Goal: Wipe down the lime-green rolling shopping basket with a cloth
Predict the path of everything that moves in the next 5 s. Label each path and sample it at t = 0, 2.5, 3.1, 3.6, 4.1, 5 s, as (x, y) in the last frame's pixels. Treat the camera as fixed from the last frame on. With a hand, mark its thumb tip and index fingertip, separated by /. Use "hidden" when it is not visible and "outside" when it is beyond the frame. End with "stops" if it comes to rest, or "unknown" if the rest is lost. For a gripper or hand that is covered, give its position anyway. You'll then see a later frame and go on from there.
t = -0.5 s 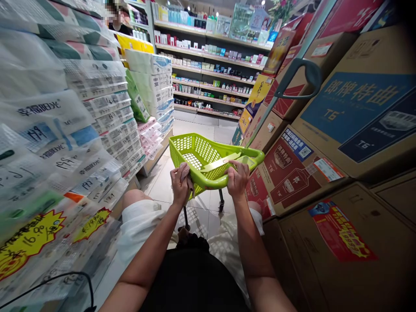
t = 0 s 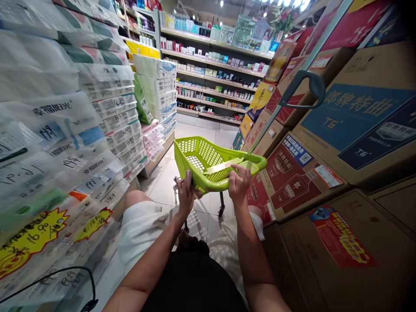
small pink cloth: (188, 180) (200, 178) (199, 190) (199, 199) (201, 175) (219, 170)
left hand: (191, 185)/(189, 178) (203, 187)/(199, 175) unknown
right hand: (233, 174)/(226, 178) (225, 173)/(225, 183) (232, 174)/(231, 184) (232, 175)/(231, 184) (234, 176)/(232, 185) (248, 179)/(241, 188)

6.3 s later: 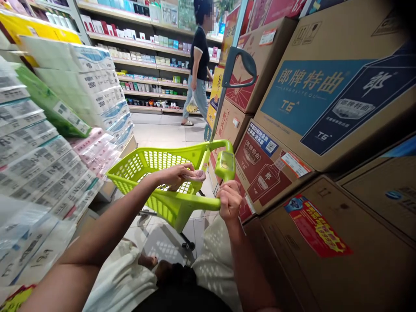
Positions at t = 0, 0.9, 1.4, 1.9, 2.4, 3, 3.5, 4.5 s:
lime-green rolling shopping basket: (174, 180) (168, 188) (167, 187) (167, 187) (167, 186) (169, 183) stops
small pink cloth: (196, 175) (161, 185) (172, 187) (159, 188) (142, 186) (123, 182) (107, 190) (166, 194)
left hand: (180, 182)/(195, 182) (162, 201)/(169, 184) (169, 202)/(173, 184) (148, 203)/(157, 185) (136, 197)/(144, 182) (116, 194)/(123, 180) (114, 200)/(115, 186) (164, 205)/(170, 197)
right hand: (224, 192)/(218, 203) (225, 187)/(223, 197) (202, 192)/(198, 188) (185, 197)/(183, 191) (181, 197)/(179, 193) (164, 195)/(163, 195) (165, 197)/(163, 194) (188, 194)/(184, 189)

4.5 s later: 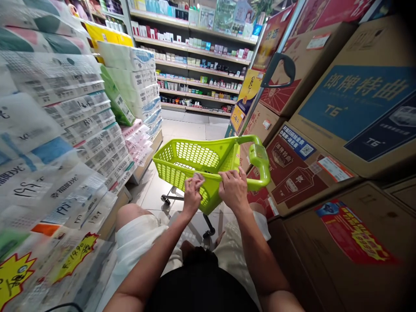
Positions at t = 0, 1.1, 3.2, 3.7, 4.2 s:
small pink cloth: (198, 179) (213, 193) (193, 189) (194, 184) (196, 184)
left hand: (196, 188)/(201, 182) (211, 196)/(215, 190) (200, 188)/(193, 181) (203, 189)/(195, 178) (204, 193)/(195, 182)
right hand: (223, 180)/(218, 176) (241, 186)/(235, 175) (238, 190)/(232, 176) (236, 191)/(230, 177) (234, 192)/(229, 178)

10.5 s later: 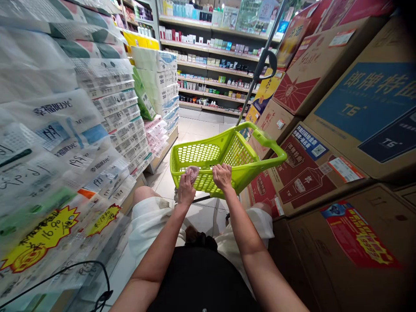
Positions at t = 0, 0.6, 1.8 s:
small pink cloth: (192, 173) (198, 174) (188, 189)
left hand: (185, 186)/(186, 170) (193, 184)/(195, 170) (180, 197)/(186, 186)
right hand: (212, 169)/(213, 174) (218, 170)/(218, 176) (206, 182)/(204, 186)

